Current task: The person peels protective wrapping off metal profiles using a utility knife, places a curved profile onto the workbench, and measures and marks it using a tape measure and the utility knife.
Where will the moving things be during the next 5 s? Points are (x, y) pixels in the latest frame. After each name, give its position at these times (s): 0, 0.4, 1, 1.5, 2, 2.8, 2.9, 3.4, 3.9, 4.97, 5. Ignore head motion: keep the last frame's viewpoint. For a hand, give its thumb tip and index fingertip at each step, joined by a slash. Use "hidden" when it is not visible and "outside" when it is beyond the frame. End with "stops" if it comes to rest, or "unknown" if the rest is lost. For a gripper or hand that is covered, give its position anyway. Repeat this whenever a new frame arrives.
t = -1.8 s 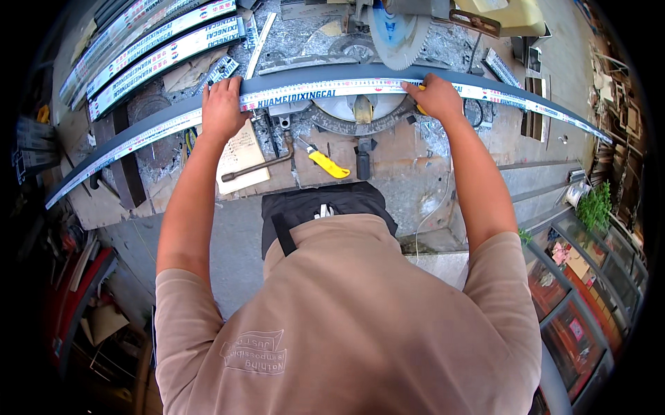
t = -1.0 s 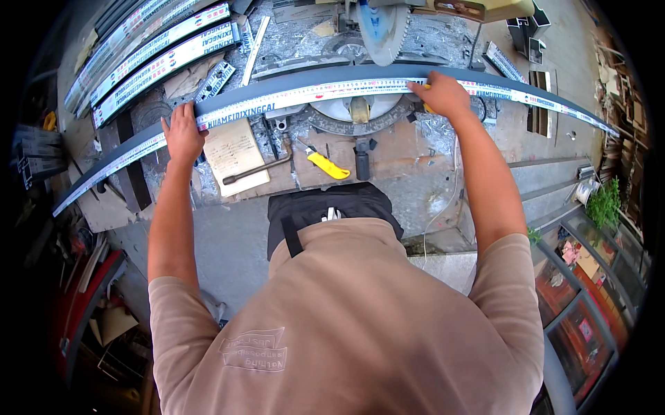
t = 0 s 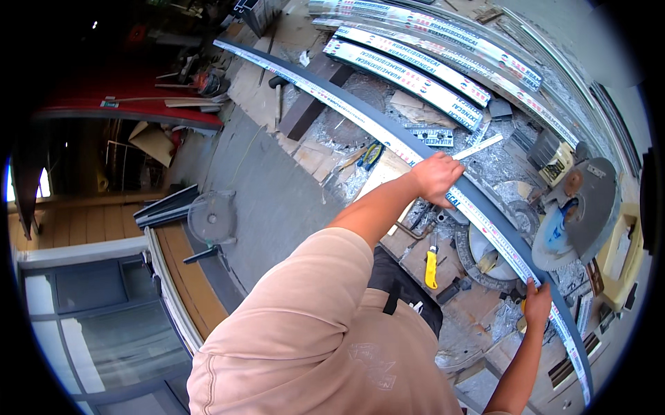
long gray metal profile with printed film: (463, 194) (461, 194) (467, 193) (462, 186) (464, 187) (485, 213) (488, 215) (486, 213) (475, 198) stops
yellow utility knife: (431, 266) (431, 266) (431, 266) (431, 266) (431, 266) (429, 267) (429, 267) (414, 276) (424, 291) (406, 256) (406, 257)
yellow tape measure: (525, 306) (524, 305) (528, 302) (528, 292) stops
left hand: (451, 207)/(461, 170) (448, 207)/(459, 172) (454, 209)/(465, 169) (446, 196)/(453, 160) (429, 204)/(429, 170) (435, 262)/(423, 245) (434, 262)/(424, 245) (422, 258)/(422, 257) (424, 274)/(433, 279) (400, 238)/(411, 237) (401, 238)/(412, 238)
right hand: (532, 280)/(538, 293) (532, 283)/(537, 294) (534, 277)/(540, 288) (532, 269)/(540, 279) (531, 273)/(539, 282) (531, 275)/(538, 287) (531, 274)/(538, 286) stops

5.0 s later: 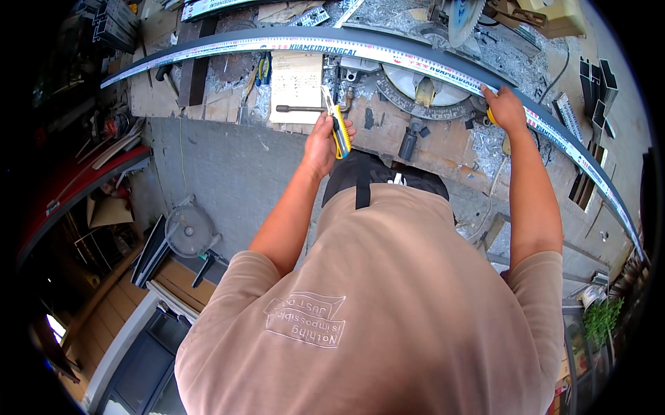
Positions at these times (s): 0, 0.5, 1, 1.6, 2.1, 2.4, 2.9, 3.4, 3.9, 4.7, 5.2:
yellow utility knife: (338, 128) (341, 124) (341, 125) (344, 133) (327, 166) (322, 174) (321, 154) (302, 146) (313, 146) stops
left hand: (327, 117)/(339, 113) (329, 113)/(341, 110) (339, 117)/(342, 105) (346, 126)/(350, 122) (339, 172)/(330, 166) (331, 181)/(322, 175) (331, 162)/(324, 159) (315, 154)/(310, 154) (326, 154)/(320, 151) stops

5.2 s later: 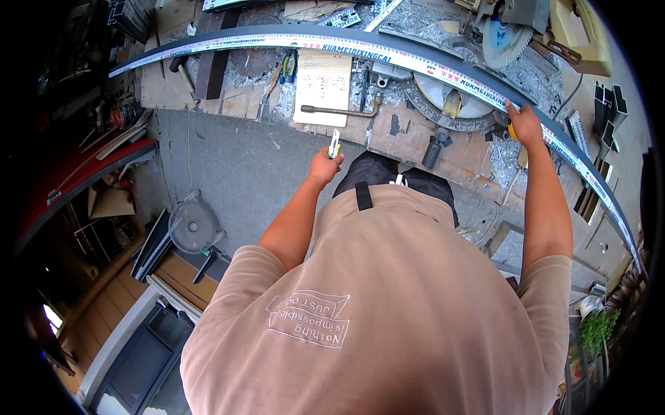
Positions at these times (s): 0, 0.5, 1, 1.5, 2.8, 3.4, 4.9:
long gray metal profile with printed film: (409, 55) (412, 54) (411, 56) (429, 62) (435, 61) (435, 63) hidden
yellow utility knife: (334, 147) (337, 150) (341, 163) (347, 184) (357, 176) (352, 171) (366, 178)
yellow tape measure: (512, 130) (514, 132) (503, 127) (521, 132) (529, 137) (531, 139) hidden
left hand: (343, 156)/(337, 154) (347, 158)/(340, 156) (351, 171)/(346, 169) (357, 191)/(351, 189) (366, 185)/(358, 183) (363, 180)/(355, 178) (377, 188)/(367, 182)
right hand: (507, 103)/(520, 115) (508, 103)/(521, 114) (501, 98)/(513, 107) (517, 109)/(526, 115) (528, 112)/(538, 119) (529, 113)/(539, 122) unknown

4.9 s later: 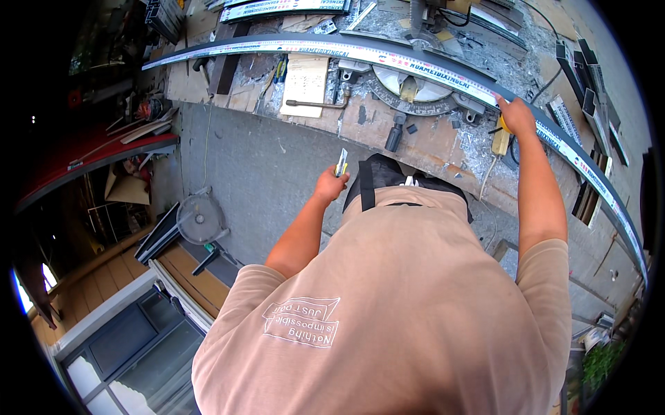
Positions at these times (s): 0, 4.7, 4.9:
yellow utility knife: (341, 167) (341, 124) (346, 151)
left hand: (349, 176)/(343, 172) (318, 132)/(329, 119) (374, 173)/(373, 171)

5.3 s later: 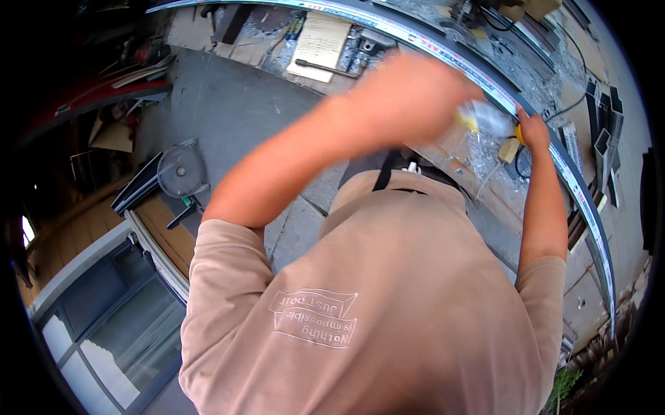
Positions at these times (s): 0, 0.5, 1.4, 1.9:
long gray metal profile with printed film: (431, 44) (434, 46) (473, 44) (474, 41)
yellow utility knife: (473, 117) (307, 93) (309, 192) (301, 185)
yellow tape measure: (521, 134) (523, 136) (547, 148) (550, 148)
left hand: (437, 107)/(468, 96) (310, 101)/(302, 89) (316, 197)/(315, 195) (308, 188)/(308, 185)
right hand: (519, 108)/(532, 121) (518, 106)/(532, 119) (537, 115)/(546, 133) (541, 116)/(550, 131)

